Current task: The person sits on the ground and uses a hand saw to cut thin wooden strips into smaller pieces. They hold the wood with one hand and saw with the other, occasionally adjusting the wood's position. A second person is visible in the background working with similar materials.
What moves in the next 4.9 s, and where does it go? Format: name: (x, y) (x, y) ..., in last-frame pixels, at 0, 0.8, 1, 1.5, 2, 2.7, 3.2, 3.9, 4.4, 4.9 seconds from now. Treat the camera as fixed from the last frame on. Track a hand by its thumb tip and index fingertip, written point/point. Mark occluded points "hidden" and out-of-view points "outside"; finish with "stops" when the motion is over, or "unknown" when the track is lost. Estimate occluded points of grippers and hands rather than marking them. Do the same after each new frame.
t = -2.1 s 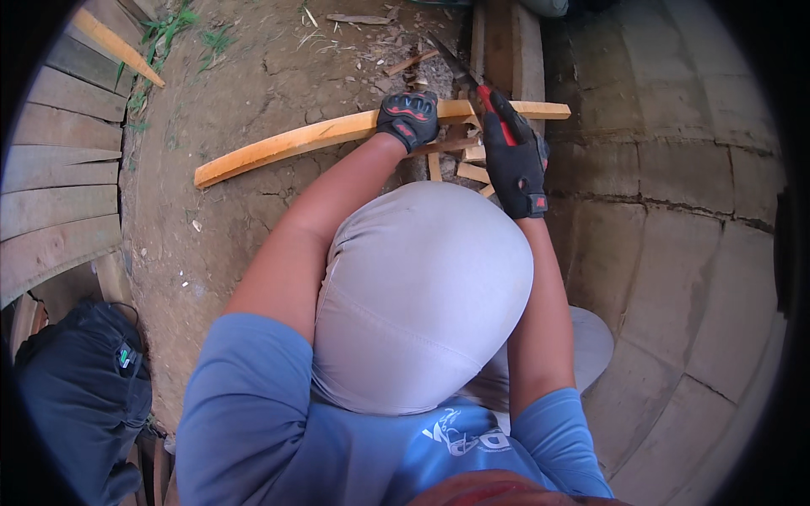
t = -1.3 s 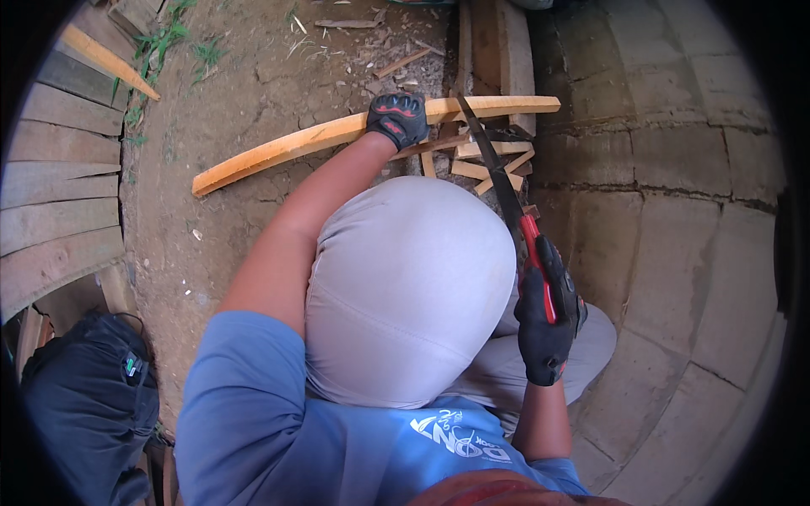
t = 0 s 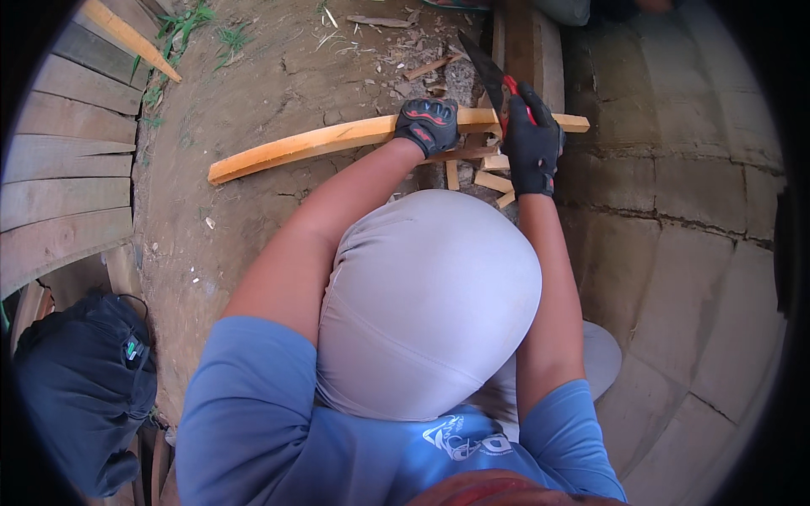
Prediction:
hand saw with red handle: (504, 86) (502, 98) (504, 108) (519, 171) (578, 243) (519, 87) (506, 90) (499, 107) (511, 102) (502, 88)
right hand: (517, 99)/(523, 89) (515, 117)/(520, 100) (518, 135)/(523, 117) (527, 215)/(536, 190) (571, 309)/(598, 276) (530, 120)/(540, 104) (517, 114)/(525, 97) (508, 149)/(515, 127) (521, 134)/(529, 117) (513, 115)/(520, 98)

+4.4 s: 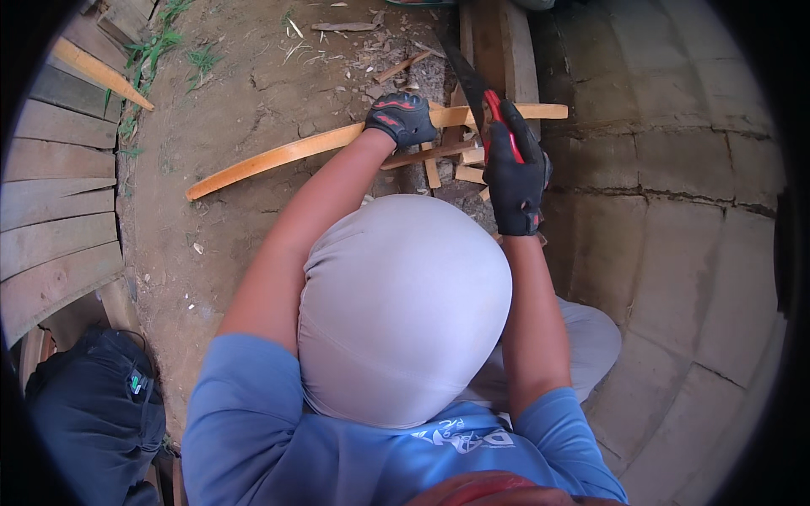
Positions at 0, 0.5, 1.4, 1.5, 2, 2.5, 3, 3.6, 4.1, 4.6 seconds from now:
hand saw with red handle: (485, 96) (474, 83) (478, 94) (480, 94) (487, 121) (506, 202) (525, 245) (530, 223) (532, 169) (475, 85)
right hand: (498, 127)/(504, 109) (488, 109)/(493, 90) (492, 127)/(496, 105) (493, 128)/(497, 106) (498, 157)/(503, 133) (512, 253)/(521, 224) (530, 313)/(543, 278) (542, 289)/(550, 256) (551, 227)/(562, 195) (489, 112)/(495, 94)

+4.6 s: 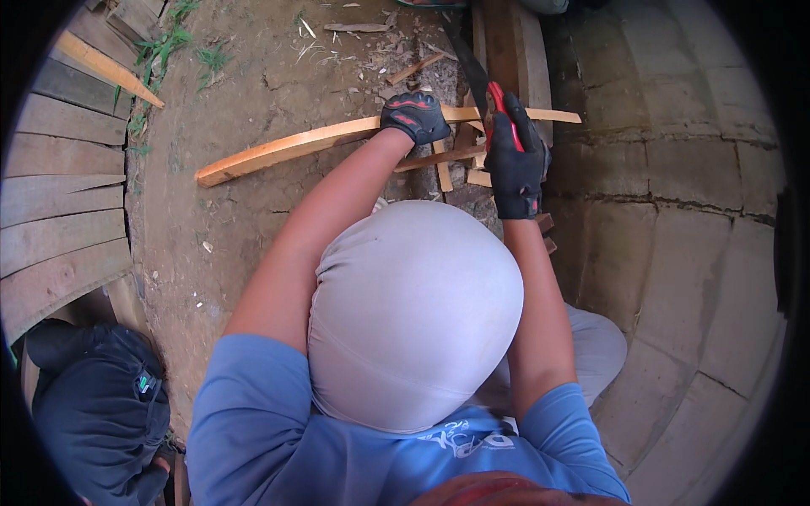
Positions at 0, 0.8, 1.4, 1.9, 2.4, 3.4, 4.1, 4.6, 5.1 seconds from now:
hand saw with red handle: (489, 89) (523, 215) (488, 100) (497, 161) (501, 179) (513, 218) (511, 203) (531, 171) (519, 187)
left hand: (440, 126)/(431, 111) (438, 125)/(432, 111) (439, 125)/(429, 113) (433, 123)/(424, 112) (436, 126)/(418, 110) (435, 124)/(426, 111) (435, 122)/(426, 106) (439, 130)/(424, 132) (440, 121)/(427, 104)
right hand: (502, 116)/(509, 98) (532, 269)/(543, 238) (497, 135)/(504, 113) (490, 211)/(506, 179) (490, 227)/(508, 197) (516, 271)/(527, 235) (516, 258)/(526, 226) (542, 226)/(550, 195) (530, 246)/(538, 214)

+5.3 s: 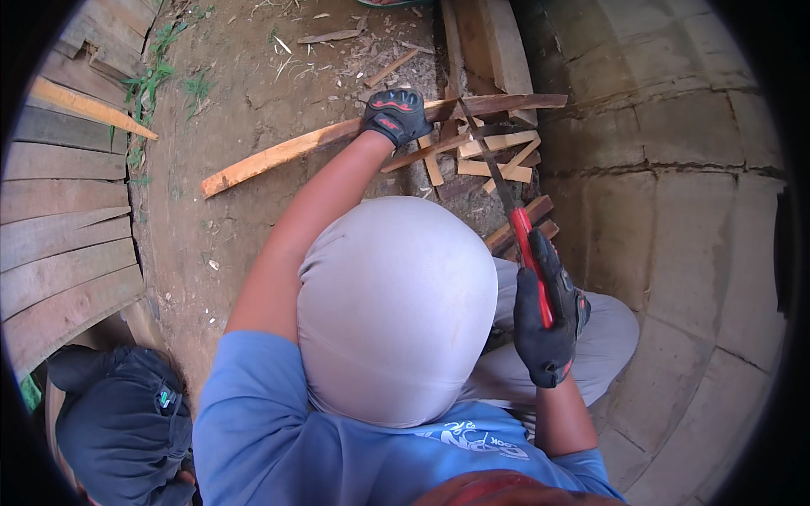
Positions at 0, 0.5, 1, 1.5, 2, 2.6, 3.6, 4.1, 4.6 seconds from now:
hand saw with red handle: (514, 211) (487, 132) (464, 89) (515, 226) (473, 103) (468, 114) (471, 94) hidden hidden
long wooden strip with a dark side: (362, 124) (368, 124) (367, 125) (365, 124) (362, 124) (356, 113) (397, 114) stops
left hand: (425, 123)/(413, 105) (428, 125)/(414, 107) (431, 123)/(414, 108) (429, 124)/(413, 105) (430, 126)/(412, 106) (229, 240)/(216, 224) (257, 140)/(252, 127) (598, 189)/(537, 118) (410, 102)/(387, 77)
right hand: (524, 270)/(536, 229) (502, 184)/(509, 153) (473, 128)/(477, 103) (528, 280)/(536, 245) (482, 136)/(486, 109) (470, 137)/(471, 108) (478, 104)/(478, 87) (463, 50)/(459, 42) (477, 44)/(479, 42)

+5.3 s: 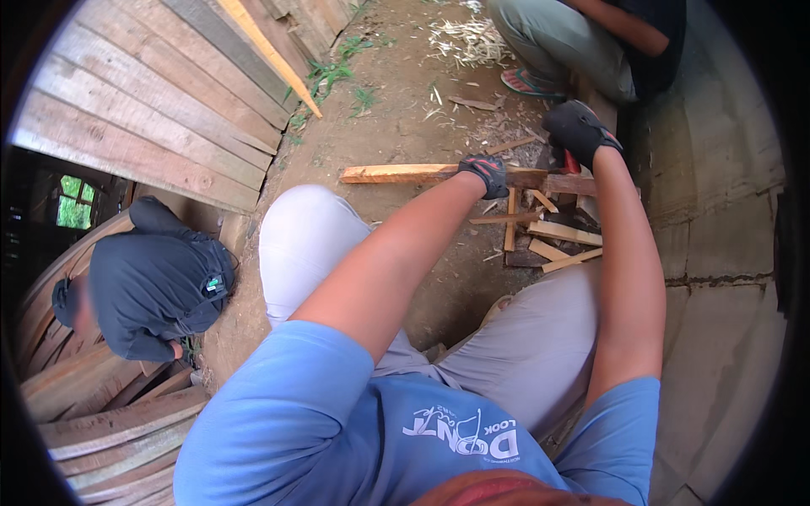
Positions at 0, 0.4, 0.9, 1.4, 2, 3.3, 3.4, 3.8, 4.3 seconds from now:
left hand: (507, 192)/(497, 170) (495, 136)/(476, 123) (431, 110)/(422, 102) (417, 145)/(410, 132) (476, 239)/(472, 215) (407, 228)/(390, 240) (350, 226)/(342, 240) (176, 263)/(178, 271) outside
right hand: (553, 136)/(556, 146) (576, 124)/(578, 129) (548, 89)/(555, 93) (571, 121)/(580, 124) (534, 105)/(562, 135) (641, 398)/(645, 409) (617, 496)/(616, 487) (666, 401)/(664, 361) outside

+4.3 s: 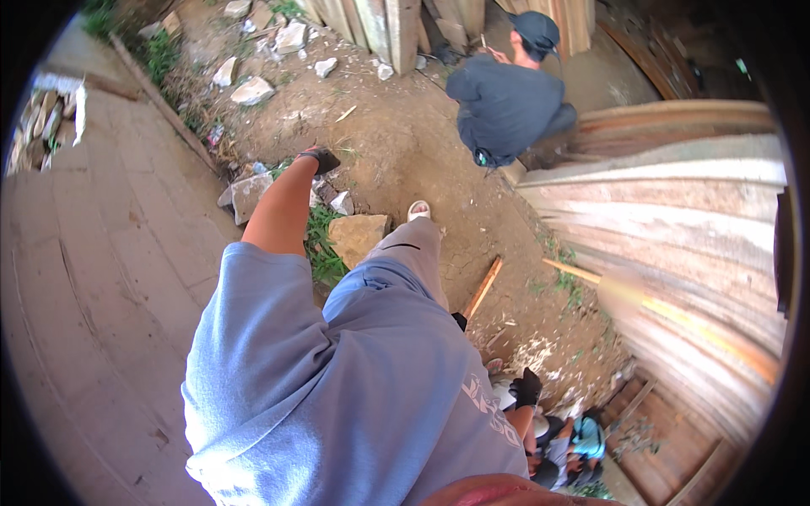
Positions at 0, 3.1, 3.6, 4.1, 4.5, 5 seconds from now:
flat gray-white concrete slab: (252, 196) (259, 202) (274, 188) (355, 182) (373, 237) (367, 239)
right hand: (524, 368)/(517, 375) (267, 195)/(257, 184) (280, 181)/(276, 169) (356, 173)/(351, 163) (371, 225)/(353, 221) (360, 230)/(338, 222)

